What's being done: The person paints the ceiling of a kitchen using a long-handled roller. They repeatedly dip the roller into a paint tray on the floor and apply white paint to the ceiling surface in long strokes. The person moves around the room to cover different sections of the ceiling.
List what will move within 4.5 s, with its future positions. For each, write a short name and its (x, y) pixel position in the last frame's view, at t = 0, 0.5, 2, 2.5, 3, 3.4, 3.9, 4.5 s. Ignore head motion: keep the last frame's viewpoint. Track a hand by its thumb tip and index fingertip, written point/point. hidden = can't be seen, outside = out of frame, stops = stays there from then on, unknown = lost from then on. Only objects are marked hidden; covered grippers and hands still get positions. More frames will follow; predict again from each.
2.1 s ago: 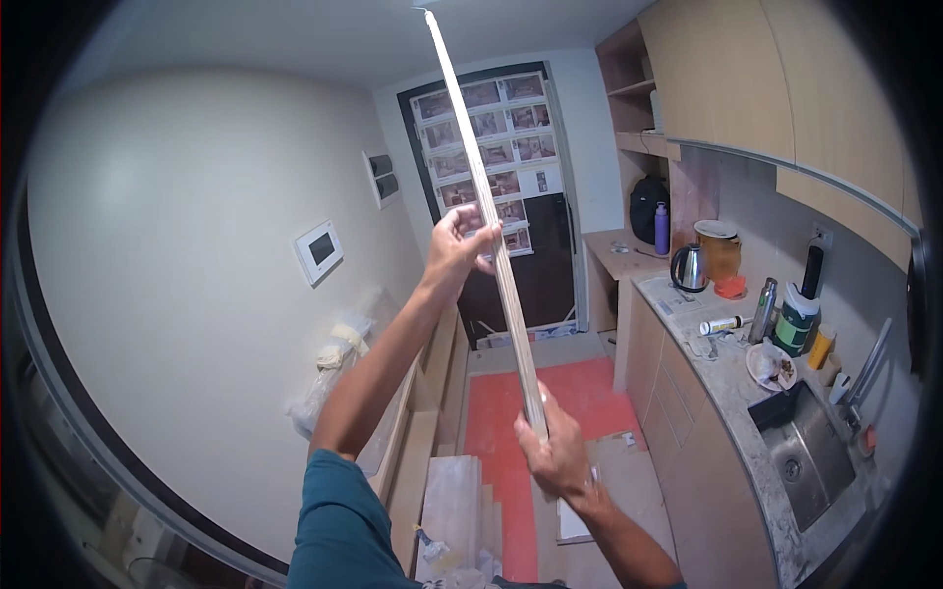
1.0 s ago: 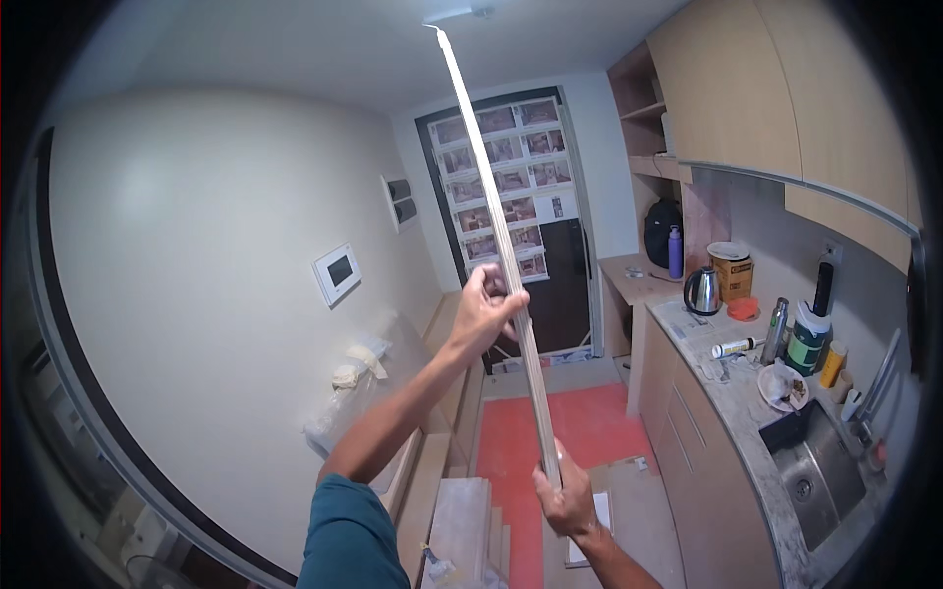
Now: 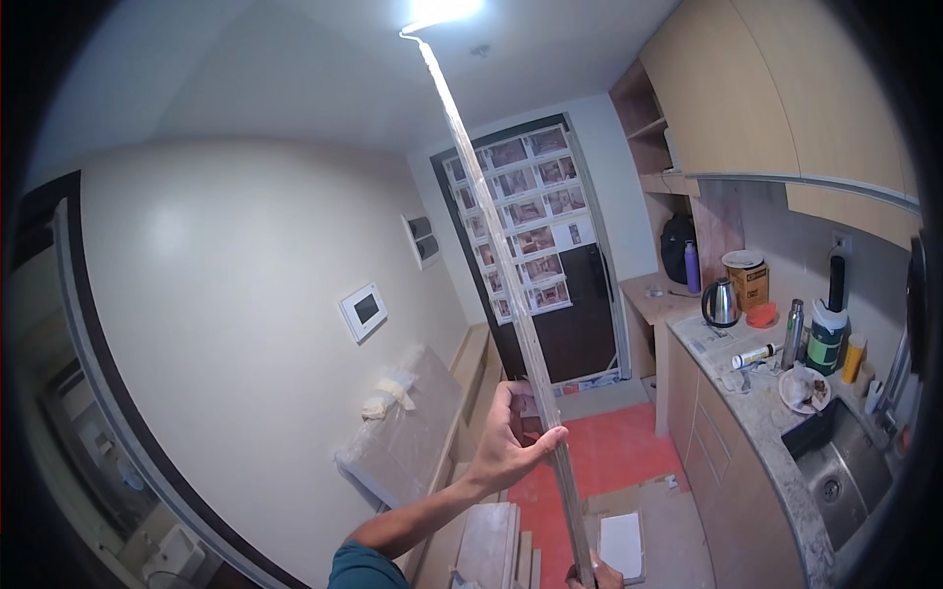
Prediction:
long-handled paint roller: (520, 309) (542, 331) outside outside outside outside outside outside
left hand: (563, 427)/(539, 398) (581, 417)/(569, 399) outside outside outside outside outside outside
right hand: (572, 577)/(574, 568) (609, 583)/(621, 556) unknown

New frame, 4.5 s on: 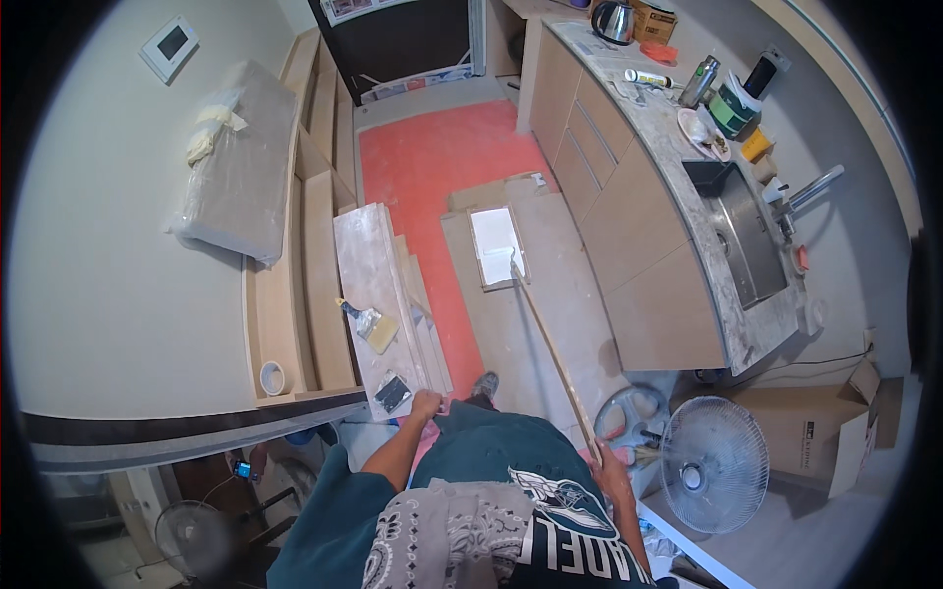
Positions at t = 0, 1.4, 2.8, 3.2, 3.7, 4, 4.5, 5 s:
long-handled paint roller: (556, 359) (543, 387) (544, 386) (551, 392) (547, 399) (543, 393) (545, 394) (533, 334)
left hand: (438, 395)/(439, 399) (458, 384)/(458, 387) (446, 386)/(443, 387) (443, 386)/(441, 386) (451, 378)/(448, 377) (446, 380)/(444, 379) (450, 374)/(448, 374) (446, 371)/(443, 370)
right hand: (592, 460)/(597, 439) (581, 504)/(590, 481) (585, 506)/(589, 484) (591, 509)/(593, 488) (581, 528)/(583, 505) (580, 518)/(582, 495) (579, 517)/(581, 497) (566, 436)/(569, 418)

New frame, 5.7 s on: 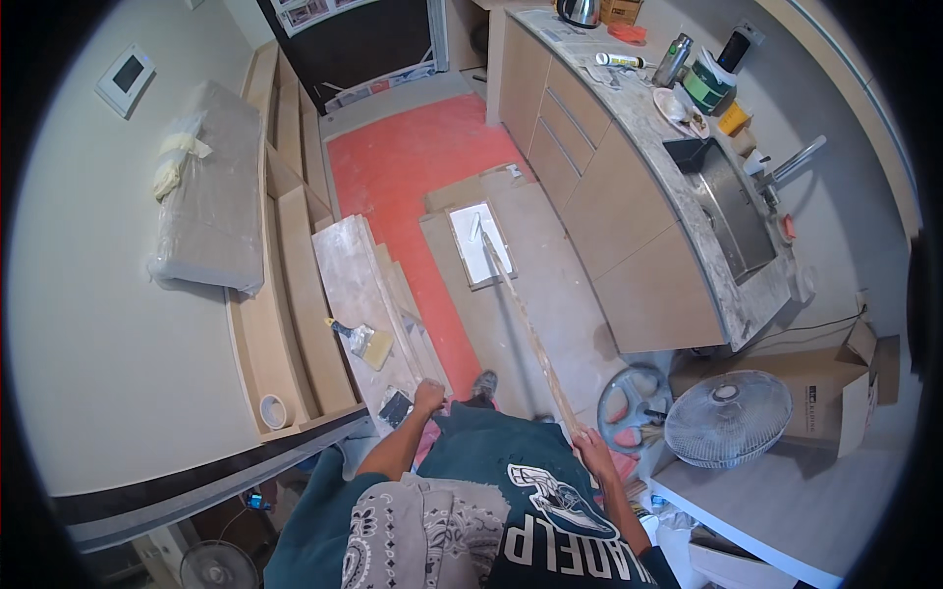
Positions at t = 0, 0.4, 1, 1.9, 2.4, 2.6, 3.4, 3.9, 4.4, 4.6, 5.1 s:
long-handled paint roller: (529, 330) (539, 344) (534, 312) (525, 300) (555, 366) (539, 324) (547, 329) (533, 309) (552, 358) (538, 322) (553, 350)
left hand: (442, 386)/(439, 387) (440, 375)/(438, 376) (433, 387)/(432, 388) (445, 384)/(440, 380) (444, 397)/(438, 395) (450, 391)/(444, 388) (458, 395)/(455, 395) (443, 392)/(439, 390) (455, 392)/(457, 398) (453, 388)/(451, 389) (449, 398)/(446, 398)
right hand: (575, 436)/(575, 427) (579, 437)/(581, 429) (574, 403)/(580, 384) (570, 394)/(571, 369) (606, 466)/(608, 440) (587, 422)/(590, 395) (601, 436)/(601, 411) (584, 409)/(584, 381) (603, 458)/(603, 436) (585, 426)/(585, 403) (602, 452)/(604, 429)

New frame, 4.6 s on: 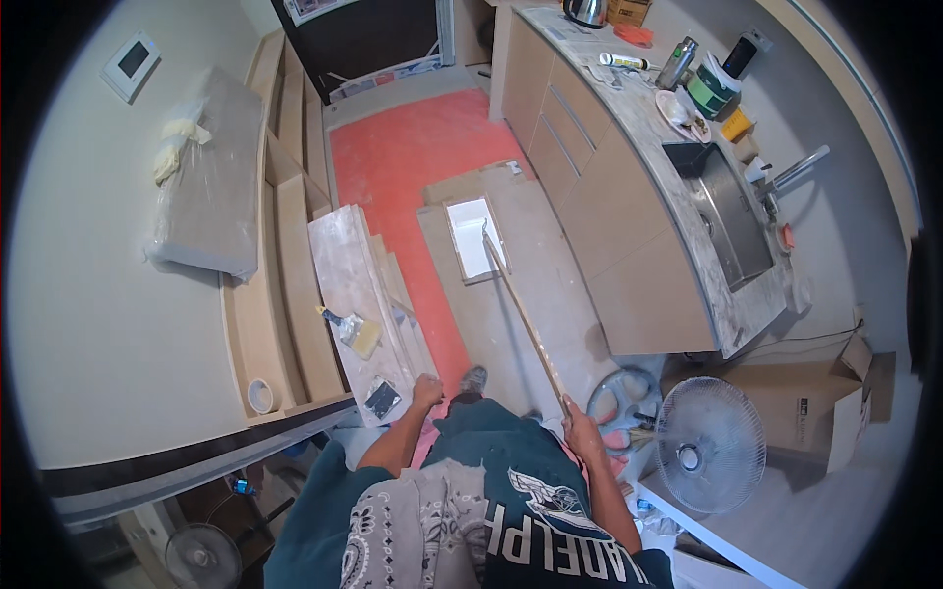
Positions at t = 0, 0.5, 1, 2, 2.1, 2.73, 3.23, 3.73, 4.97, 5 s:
long-handled paint roller: (526, 318) (539, 347) (520, 304) (541, 364) (544, 374) (538, 355) (552, 391) (539, 352) (337, 54) (307, 46)
left hand: (439, 380)/(437, 381) (435, 390)/(432, 389) (421, 383)/(418, 382) (419, 380)/(416, 378) (421, 395)/(420, 395) (436, 423)/(437, 424) (442, 419)/(443, 420) (451, 416)/(453, 418) (487, 429)/(461, 380) (485, 432)/(465, 390)
right hand: (568, 426)/(569, 403) (583, 453)/(586, 430) (565, 406)/(566, 384) (590, 468)/(590, 446) (594, 479)/(594, 458) (577, 447)/(581, 429) (593, 490)/(594, 469) (574, 442)/(579, 419) (435, 356)/(443, 271) (403, 358)/(408, 267)

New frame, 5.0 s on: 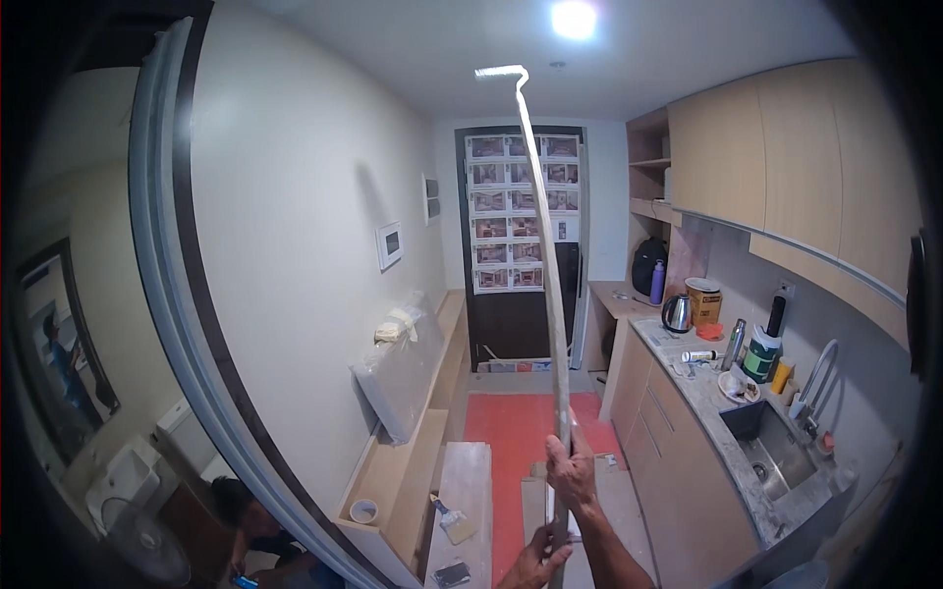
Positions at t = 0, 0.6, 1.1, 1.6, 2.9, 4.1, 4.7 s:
long-handled paint roller: (556, 324) (509, 290) (488, 246) (492, 227) (483, 299) (485, 249) (492, 216)
left hand: (566, 545)/(558, 523) (516, 517)/(512, 512) (496, 393)/(495, 410) (495, 335)/(494, 350) outside (487, 402)/(491, 416) (495, 310)/(500, 332)
right hand: (556, 444)/(568, 411) (495, 368)/(511, 334) (476, 263)/(478, 268) (477, 224)/(482, 228) (442, 491)/(452, 470) (469, 271)/(477, 279) (476, 212)/(481, 223)

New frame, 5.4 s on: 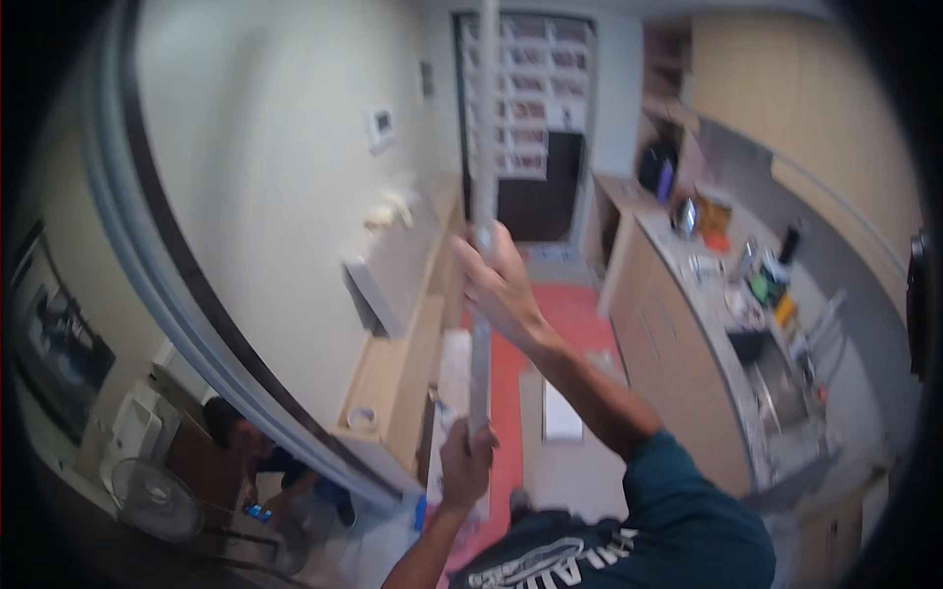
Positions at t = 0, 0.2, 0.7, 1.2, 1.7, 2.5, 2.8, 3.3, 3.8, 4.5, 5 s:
long-handled paint roller: (485, 199) (461, 263) (447, 311) (484, 320) (536, 306) (485, 183) (481, 164) (470, 164) (488, 108) (486, 98) (481, 147)
left hand: (481, 431)/(487, 428) (463, 486)/(473, 479) (459, 541)/(464, 534) (489, 544)/(478, 539) (509, 536)/(493, 529) (468, 519)/(470, 515) (452, 540)/(451, 539) (461, 461)/(457, 456) (499, 275)/(499, 283) (494, 228)/(497, 247) (478, 433)/(475, 420)
right hand: (456, 244)/(460, 239) (431, 296)/(445, 281) (437, 386)/(447, 367) (451, 399)/(460, 398) (484, 392)/(496, 392) (456, 287)/(462, 237) (429, 387)/(446, 316) (449, 210)/(450, 189) (484, 87)/(483, 96) (476, 66)/(478, 76) (468, 179)/(463, 178)

